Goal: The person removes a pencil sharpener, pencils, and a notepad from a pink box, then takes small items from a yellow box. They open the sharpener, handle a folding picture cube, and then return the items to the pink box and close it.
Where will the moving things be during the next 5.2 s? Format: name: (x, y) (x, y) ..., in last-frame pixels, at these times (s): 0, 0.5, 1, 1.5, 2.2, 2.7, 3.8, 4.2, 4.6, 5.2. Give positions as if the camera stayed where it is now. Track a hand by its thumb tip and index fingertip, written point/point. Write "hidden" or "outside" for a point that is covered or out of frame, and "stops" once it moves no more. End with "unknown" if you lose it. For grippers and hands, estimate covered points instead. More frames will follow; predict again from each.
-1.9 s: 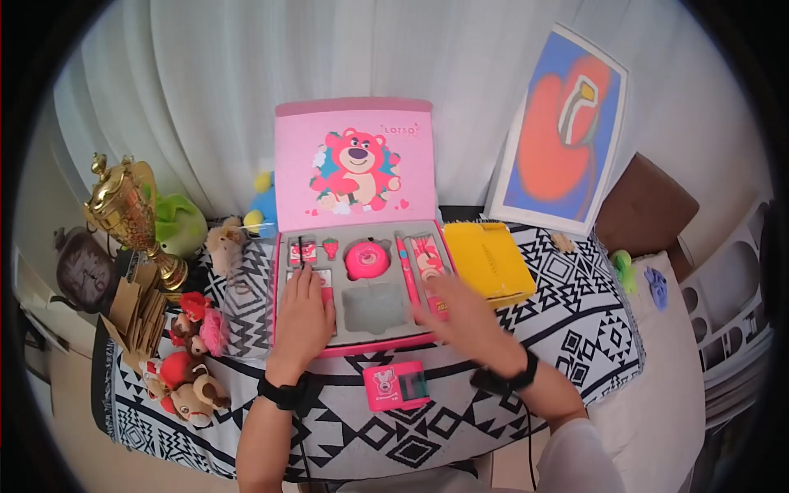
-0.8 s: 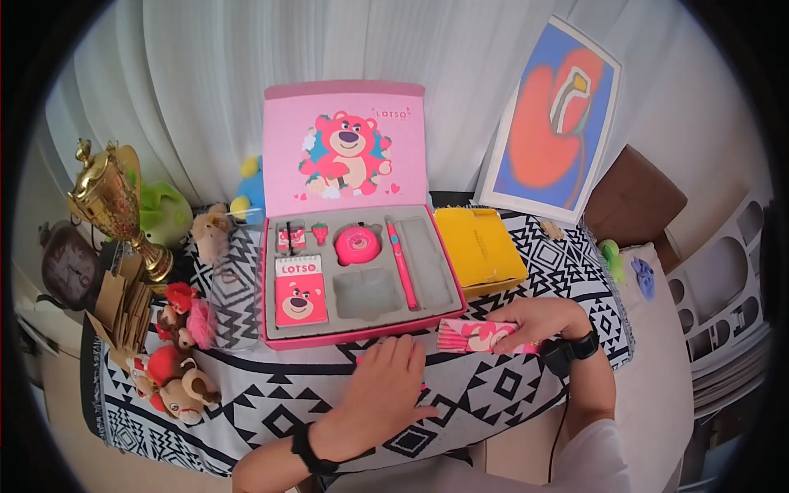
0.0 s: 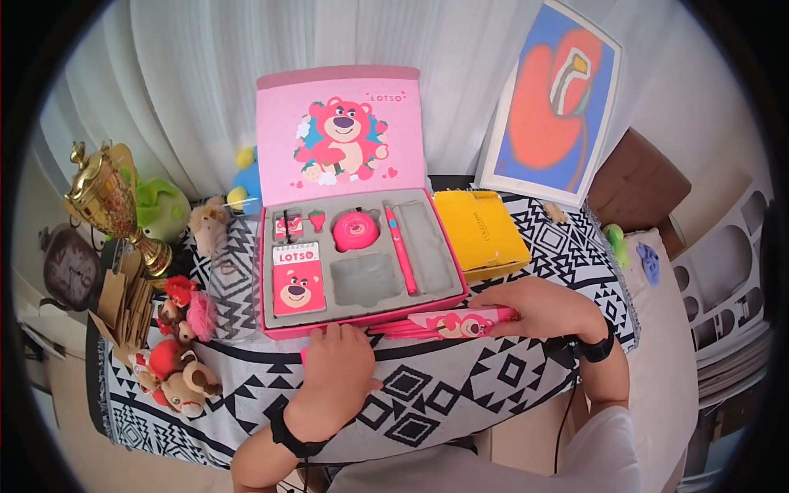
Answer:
pink pencil sharpener: (308, 362) (316, 376) stops
pink bear-print pencil package: (466, 324) (516, 324) (504, 328) (517, 348) (409, 345) stops
bunch of pink pencils: (407, 329) (447, 333) (421, 343) (389, 335) stops
pink pen-shaped electric eraser: (401, 249) (401, 249) (401, 249) (401, 249) (401, 249) (400, 250) (400, 379) (389, 376) (397, 378) (397, 378)
left hand: (372, 386)/(353, 342) (440, 368)/(433, 315) (404, 350)/(405, 338) (437, 388)/(430, 374) (450, 397)/(442, 394) (445, 393)/(442, 388) (462, 443)/(459, 426) (302, 354)/(280, 308) (306, 298)/(305, 251) (308, 307)/(302, 237)
right hand: (496, 335)/(474, 305) (535, 323)/(528, 310) (527, 325)/(523, 318) (547, 350)/(537, 334) (422, 275)/(411, 246) (418, 287)/(395, 240) (445, 391)/(431, 370) (418, 398)/(420, 366) (426, 381)/(424, 359) (424, 375)/(420, 360)

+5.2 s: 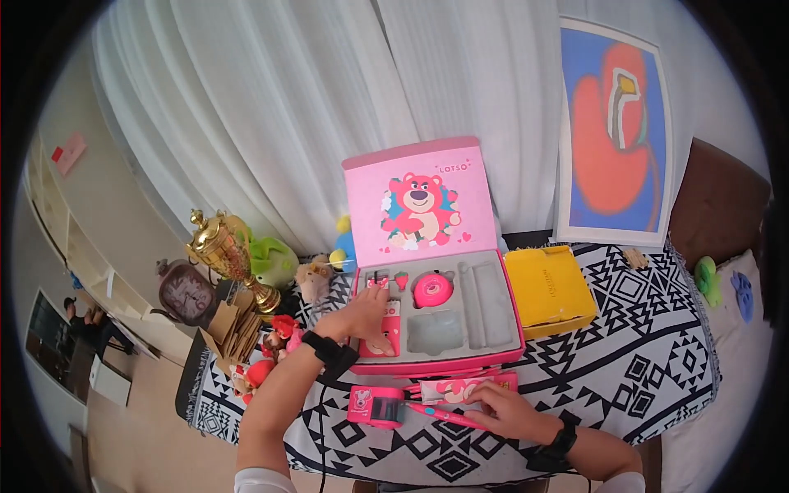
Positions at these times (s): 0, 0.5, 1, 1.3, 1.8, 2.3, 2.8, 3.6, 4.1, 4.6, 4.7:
Lotso spiral notepad: (382, 329) (368, 319) (317, 432) (320, 417) (328, 405) stops
round pink mini desk vacuum: (433, 290) (433, 290) (433, 290) (433, 290) (433, 290) (429, 288) (429, 285) (538, 407) stops
left hand: (387, 351)/(387, 294) (370, 315)/(357, 291) (312, 419)/(302, 408) (326, 410)/(320, 380) (372, 357)/(356, 325) (371, 359)/(355, 331) (369, 357)/(355, 331) (370, 358)/(358, 335) (368, 357)/(361, 333) (353, 357)/(345, 317) (364, 349)/(354, 301)
right hand: (467, 417)/(468, 404) (467, 416)/(468, 403) (466, 409)/(468, 403) (467, 408)/(468, 402) (469, 394)/(465, 383) (426, 305)/(436, 278) (417, 300)/(443, 267) (518, 421)/(561, 393) (561, 352)/(584, 347) (579, 315)/(578, 309) (589, 309)/(586, 301)

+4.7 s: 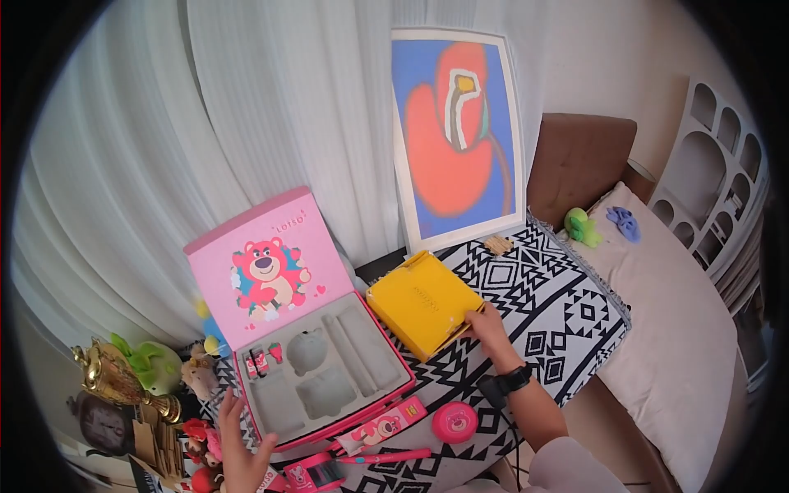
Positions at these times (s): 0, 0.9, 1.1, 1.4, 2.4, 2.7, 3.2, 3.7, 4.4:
yellow cardboard box: (424, 303) (434, 288) (435, 290) (434, 289) (439, 308) (428, 315) stops
clear yellow plastic case: hidden hidden hidden (454, 321) (454, 321) (454, 321) (443, 324) (466, 315) (519, 327)
left hand: (273, 440)/(243, 401) (395, 270)/(388, 263) (388, 263)/(383, 263) (368, 249)/(369, 259) (409, 402)/(399, 374) (407, 452)/(395, 428) (434, 468)/(423, 464) (425, 461)/(424, 455) (420, 452)/(418, 450)
right hand: (466, 315)/(460, 307) (456, 313)/(457, 294) (461, 316)/(461, 294) (478, 317)/(471, 301) (486, 326)/(483, 329) (472, 339)/(474, 348) (432, 346)/(459, 326) (455, 313)/(466, 311) (512, 303)/(525, 289)

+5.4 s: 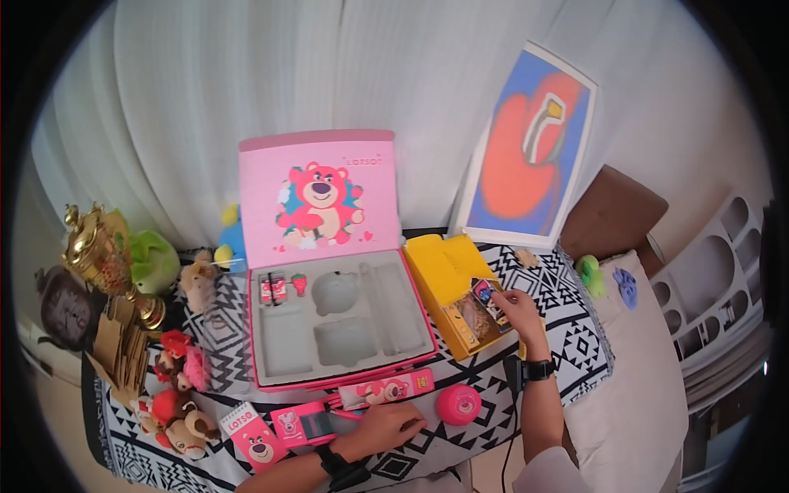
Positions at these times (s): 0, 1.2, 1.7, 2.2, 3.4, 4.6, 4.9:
clear pack of colorful clips: (489, 299) (539, 281) (536, 276) (527, 294) stops
small orange-yellow carton: (460, 325) (460, 325) (460, 325) (460, 325) (546, 351) (527, 359) (527, 359)
left hand: (425, 426)/(422, 423) (425, 425)/(421, 423) (425, 425)/(420, 423) (424, 425)/(418, 423) (426, 424)/(422, 422) (275, 306)/(271, 294) (270, 288)/(264, 283)
right hand: (493, 296)/(500, 299) (552, 284)/(562, 265) (546, 267)/(558, 260) (538, 276)/(551, 260) (554, 355)/(549, 353) (528, 367)/(531, 362) (527, 367)/(527, 363)

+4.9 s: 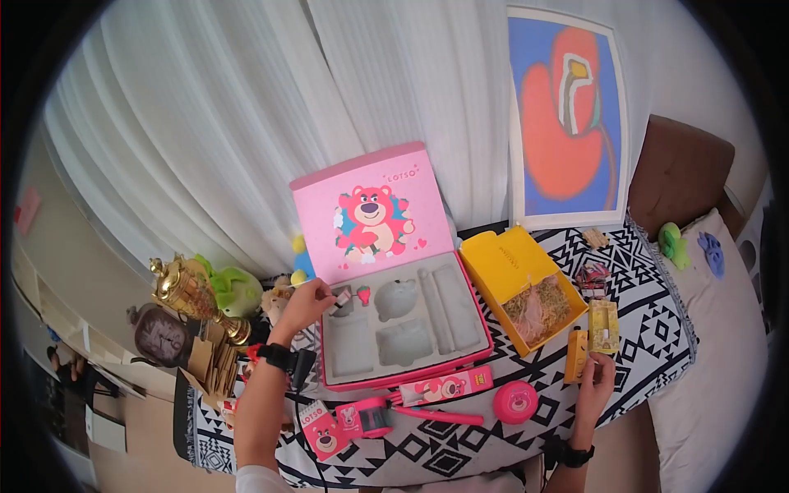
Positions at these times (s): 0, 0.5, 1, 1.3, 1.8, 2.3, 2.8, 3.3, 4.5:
pink eraser pack with black band: (341, 297) (488, 367) (568, 372) (555, 375) stops
small strawberry eraser: (364, 295) (364, 295) (364, 295) (364, 295) (365, 292) (362, 299) (358, 305) (410, 396) (569, 402)
left hand: (334, 301)/(328, 298) (463, 395)/(470, 387) (460, 391)/(457, 369) (375, 322)/(372, 305) (365, 303)/(362, 291) (355, 294)/(355, 293) (360, 312)/(365, 302) (423, 402)/(423, 388) (432, 439)/(442, 423)
right hand: (591, 361)/(592, 356) (503, 393)/(499, 361) (572, 367)/(571, 363) (561, 372)/(565, 367) (567, 371)/(580, 363) (553, 377)/(559, 369) (549, 357)/(552, 347) (473, 417)/(473, 392) (552, 407)/(565, 389)

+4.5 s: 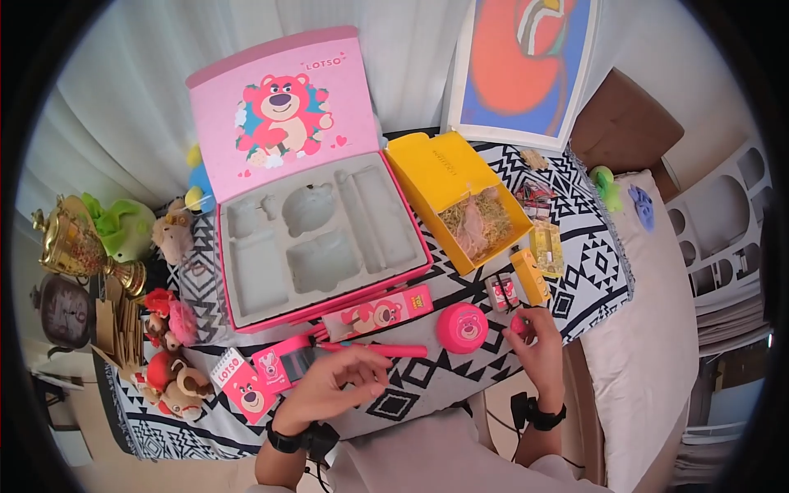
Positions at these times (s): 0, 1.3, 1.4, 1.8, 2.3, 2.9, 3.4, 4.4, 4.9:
pink pencil sharpener: (284, 365) (286, 367) (291, 365) (298, 367) (307, 348) (364, 372) (349, 361) (334, 342) (342, 343)
small strawberry eraser: (523, 329) (497, 331) (497, 331) (497, 331) (497, 331) (497, 331) (497, 331) (497, 331) hidden
left hand: (381, 387)/(389, 364) (290, 396)/(246, 353) (299, 394)/(260, 349) (307, 393)/(270, 355) (306, 384)/(272, 331) (333, 355)/(366, 335) (313, 347)/(353, 335) (358, 364)/(302, 303) (359, 362)/(300, 309)
right hand: (506, 334)/(519, 314) (320, 399)/(295, 350) (311, 394)/(287, 341) (316, 397)/(287, 334) (317, 385)/(311, 297) (367, 334)/(336, 328) (353, 364)/(332, 313) (354, 363)/(346, 300) (354, 355)/(339, 304)

